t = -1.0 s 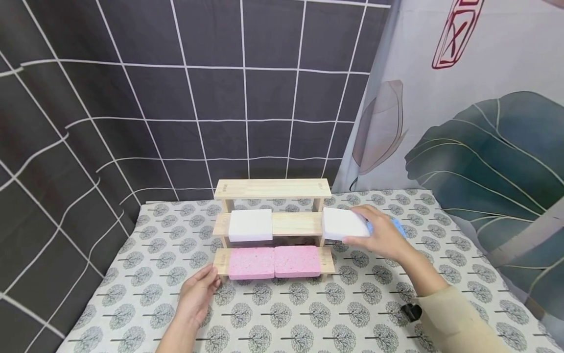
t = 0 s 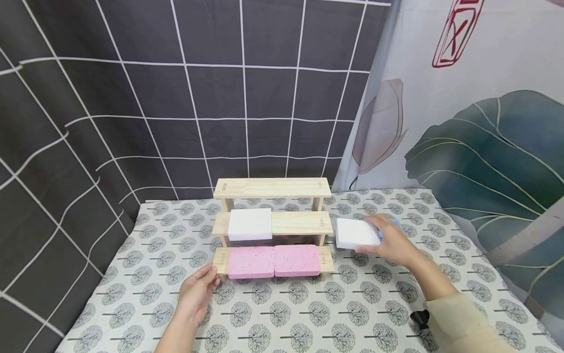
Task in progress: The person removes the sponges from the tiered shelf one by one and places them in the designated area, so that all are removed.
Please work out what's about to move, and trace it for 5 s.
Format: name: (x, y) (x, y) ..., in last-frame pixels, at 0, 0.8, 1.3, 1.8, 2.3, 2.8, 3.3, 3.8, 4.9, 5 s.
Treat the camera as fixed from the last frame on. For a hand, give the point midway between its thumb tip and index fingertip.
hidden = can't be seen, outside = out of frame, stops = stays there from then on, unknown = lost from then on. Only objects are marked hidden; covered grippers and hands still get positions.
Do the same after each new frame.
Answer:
white sponge: (358, 233) (351, 251) (349, 252) stops
right hand: (364, 235) (357, 253) (357, 248) (357, 225) (342, 214) (327, 208) (311, 209) (296, 211) (274, 218) (272, 219)

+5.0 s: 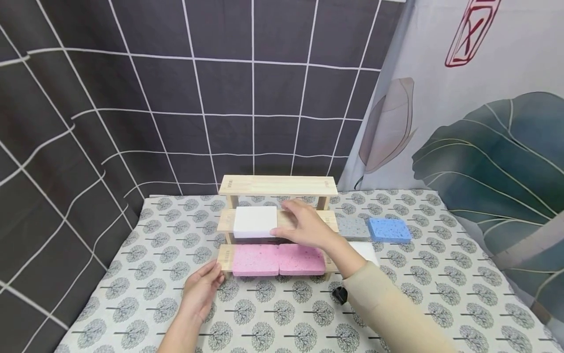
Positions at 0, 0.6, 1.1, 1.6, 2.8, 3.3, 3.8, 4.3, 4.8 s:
white sponge: (256, 222) (255, 222) (261, 221) (285, 226) (331, 227) (345, 228) (360, 230) (374, 234) (388, 239)
right hand: (278, 218) (267, 222) (274, 220) (298, 226) (343, 228) (356, 229) (371, 231) (385, 235) (399, 241)

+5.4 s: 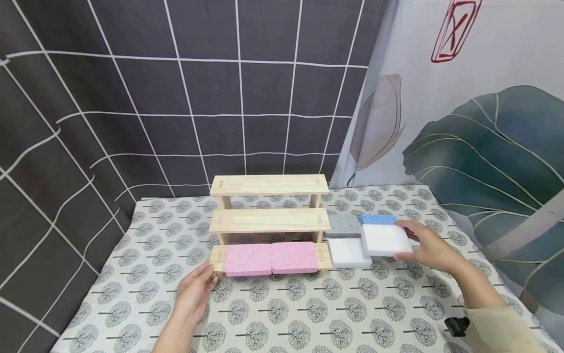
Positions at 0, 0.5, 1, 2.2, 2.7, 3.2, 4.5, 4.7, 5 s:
white sponge: (386, 239) (394, 245) (395, 251) stops
right hand: (400, 240) (407, 245) (408, 250) (374, 235) (355, 236) (342, 240) (316, 252) (315, 252) (308, 255)

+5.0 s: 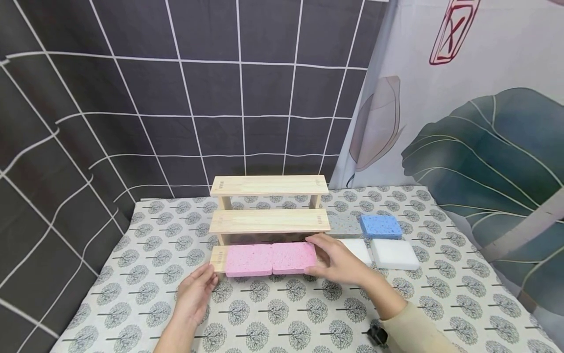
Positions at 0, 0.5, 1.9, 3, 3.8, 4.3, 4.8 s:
pink sponge: (294, 258) (295, 258) (319, 259) (339, 268) (357, 275) (363, 281) (360, 290)
right hand: (309, 256) (303, 258) (328, 258) (350, 269) (368, 277) (372, 283) (369, 283)

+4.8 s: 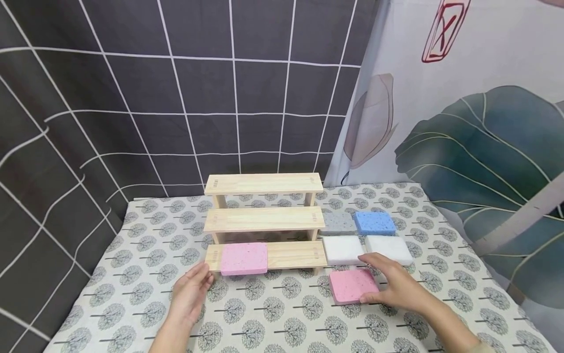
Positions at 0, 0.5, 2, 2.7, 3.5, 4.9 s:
pink sponge: (244, 259) (244, 259) (244, 259) (244, 259) (244, 259) (257, 259)
right hand: (363, 280) (350, 262) (290, 252) (271, 255) (253, 257) (264, 259)

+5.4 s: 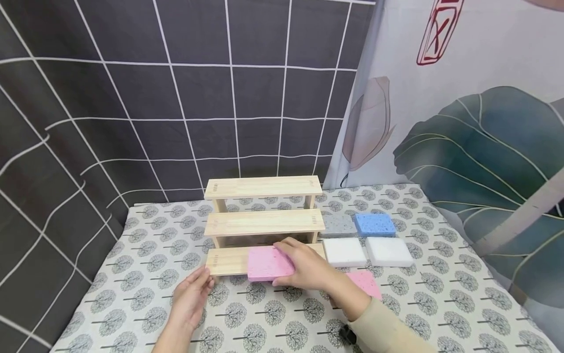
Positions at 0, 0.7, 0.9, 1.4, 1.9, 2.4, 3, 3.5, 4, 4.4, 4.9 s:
pink sponge: (270, 263) (288, 261) (292, 261) (304, 262) (311, 262) (321, 260) (333, 258) (340, 260) (351, 263) (362, 267) (372, 269)
right hand: (276, 264) (294, 263) (298, 263) (310, 264) (318, 263) (327, 262) (338, 262) (344, 262) (356, 266) (367, 270) (377, 273)

